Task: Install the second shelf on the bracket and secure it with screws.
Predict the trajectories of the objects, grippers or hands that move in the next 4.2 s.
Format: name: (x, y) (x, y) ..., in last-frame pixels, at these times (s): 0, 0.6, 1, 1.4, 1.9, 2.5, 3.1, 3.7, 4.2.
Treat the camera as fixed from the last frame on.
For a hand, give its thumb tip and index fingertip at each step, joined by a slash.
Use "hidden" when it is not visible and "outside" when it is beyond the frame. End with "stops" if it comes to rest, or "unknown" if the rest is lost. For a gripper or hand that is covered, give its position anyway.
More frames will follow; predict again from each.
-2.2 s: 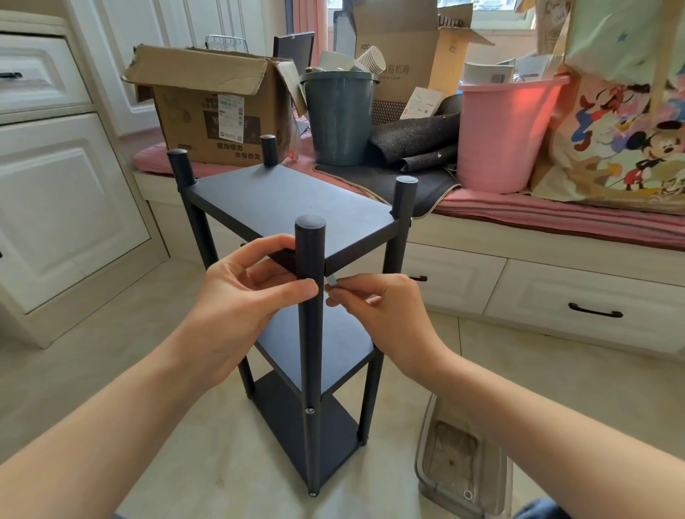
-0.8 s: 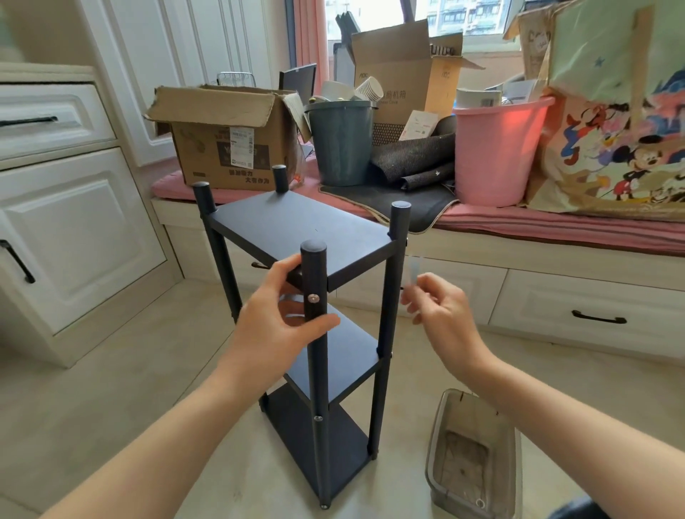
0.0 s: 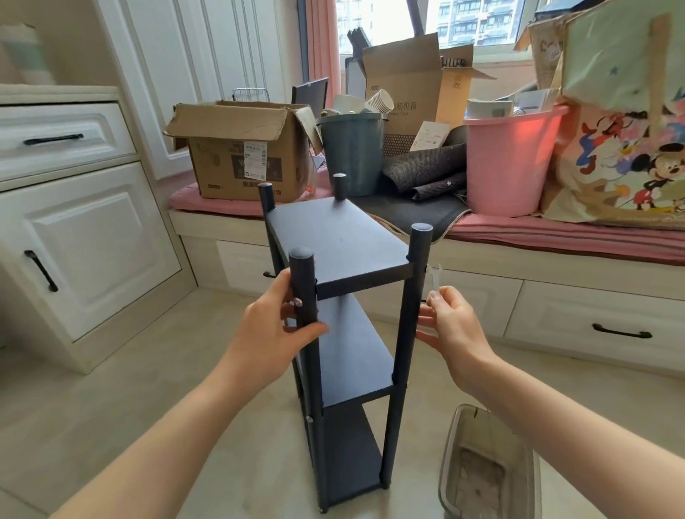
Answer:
black three-tier shelf rack: (340, 348) (338, 343) (329, 351) (329, 356) stops
small silver wrench: (436, 281) (411, 304) (372, 322) (360, 318) (363, 315) (355, 309) (352, 306) hidden hidden
left hand: (325, 326)/(315, 268) (274, 300)/(260, 252) (256, 291)/(240, 247) (245, 282)/(217, 240) (329, 322)/(329, 281) (334, 318)/(330, 278) (332, 320)/(327, 281) stops
right hand: (433, 291)/(424, 293) (408, 317)/(404, 332) (366, 335)/(367, 352) (356, 334)/(348, 347) (368, 326)/(355, 330) (362, 316)/(349, 318) (356, 311)/(343, 307) (331, 323)/(324, 313) (329, 317)/(321, 315)

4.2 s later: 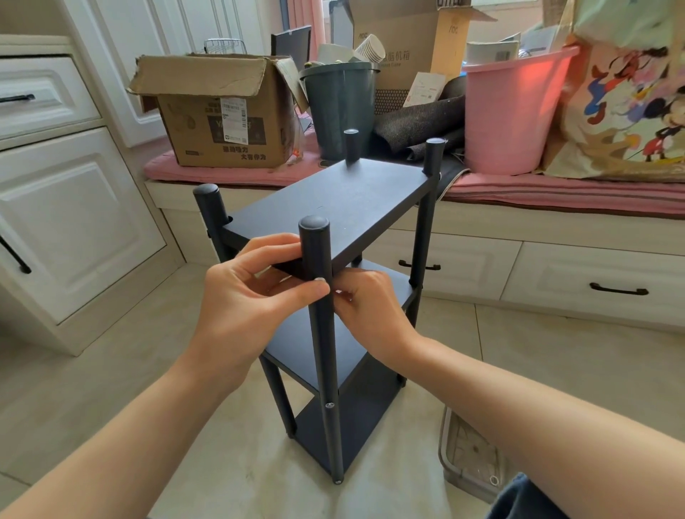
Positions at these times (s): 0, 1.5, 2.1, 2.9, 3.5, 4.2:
right hand: (323, 287)/(314, 285) (340, 280)/(334, 267) (320, 287)/(315, 279) (359, 280)/(349, 267) (348, 282)/(342, 267) (323, 285)/(319, 277)

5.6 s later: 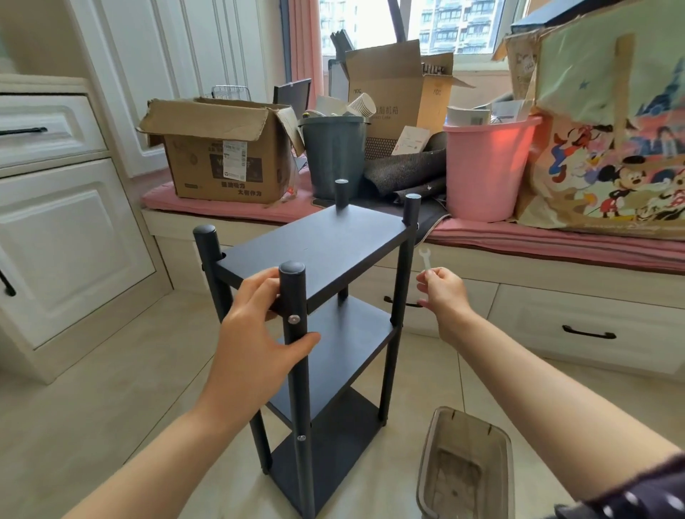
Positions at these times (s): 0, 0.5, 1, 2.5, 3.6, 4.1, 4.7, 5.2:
black three-tier shelf rack: (326, 351) (319, 344) (312, 344) (319, 372) (317, 356) (325, 354) (326, 353) (322, 357)
small silver wrench: (427, 260) (419, 248) (428, 270) (404, 307) (351, 318) (353, 304) stops
left hand: (320, 339)/(297, 282) (300, 334)/(287, 275) (236, 304)/(215, 261) (375, 312)/(360, 264) (337, 312)/(329, 269) (339, 312)/(332, 271) (336, 309)/(298, 264) (333, 310)/(312, 274)
right hand: (429, 272)/(416, 277) (420, 264)/(409, 266) (432, 284)/(417, 293) (408, 320)/(389, 331) (355, 320)/(344, 321) (357, 307)/(350, 293) (359, 311)/(350, 296) (358, 312)/(351, 296)

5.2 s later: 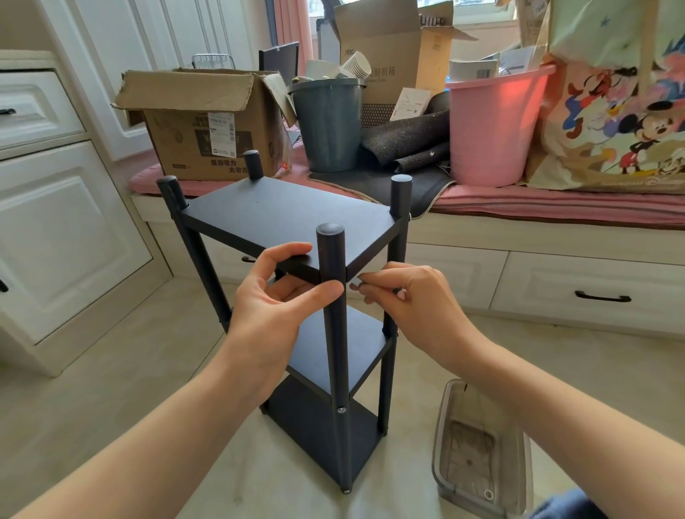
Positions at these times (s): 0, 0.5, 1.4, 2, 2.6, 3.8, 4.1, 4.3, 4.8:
right hand: (365, 289)/(356, 272) (350, 293)/(344, 281) (359, 292)/(350, 282) (369, 282)/(360, 270) (358, 287)/(353, 275) (362, 285)/(353, 273) (365, 286)/(358, 272) (368, 287)/(360, 275) (353, 295)/(347, 282)

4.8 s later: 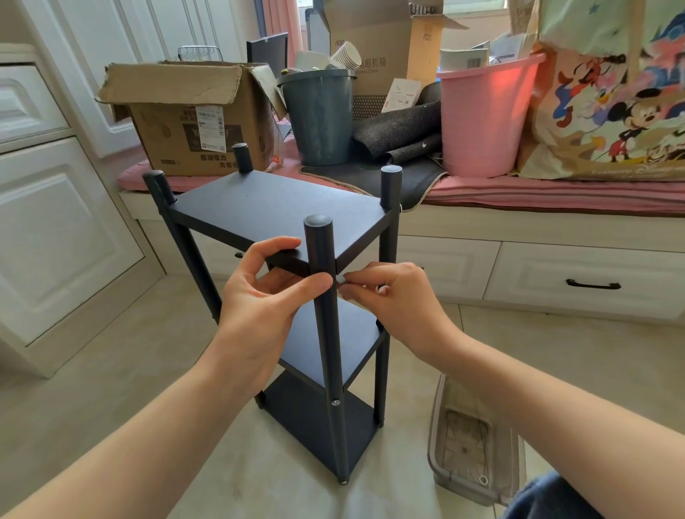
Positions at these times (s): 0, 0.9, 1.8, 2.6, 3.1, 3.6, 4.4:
black three-tier shelf rack: (321, 333) (322, 338) (326, 336) (299, 328) (287, 338) (299, 338) (297, 352)
small silver wrench: (341, 279) (362, 278) (411, 239) (380, 269) (335, 298) (336, 294) (321, 302)
left hand: (327, 279)/(301, 241) (352, 303)/(309, 240) (336, 310)/(320, 257) (224, 294)/(209, 231) (201, 256)/(146, 199) (320, 305)/(284, 248) (282, 297)/(262, 275)
right hand: (345, 287)/(338, 274) (364, 291)/(357, 285) (411, 249)/(400, 254) (381, 285)/(374, 300) (332, 313)/(329, 330) (336, 310)/(334, 328) (326, 318)/(323, 339)

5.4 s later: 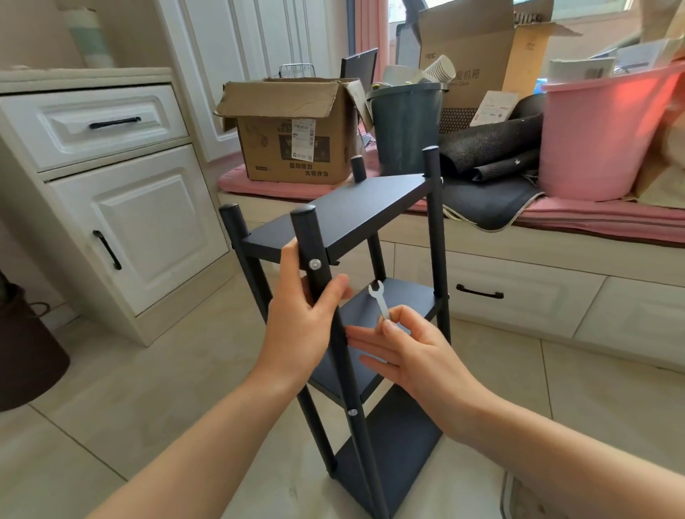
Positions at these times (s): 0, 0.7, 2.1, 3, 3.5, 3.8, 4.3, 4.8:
black three-tier shelf rack: (359, 337) (360, 334) (382, 316) (383, 317) (383, 315) (381, 315) (385, 320) (382, 321)
small silver wrench: (381, 302) (385, 270) (392, 230) (384, 224) (383, 224) (382, 224) (389, 225) (383, 227)
left hand: (348, 275)/(325, 238) (362, 233)/(340, 180) (378, 197)/(376, 178) (372, 195)/(372, 171) stops
right hand: (378, 317)/(373, 334) (386, 292)/(373, 301) (401, 242)/(392, 234) (382, 234)/(374, 232) (368, 232)/(360, 230) (386, 238)/(374, 234) (398, 232)/(387, 227) (387, 235)/(380, 232)

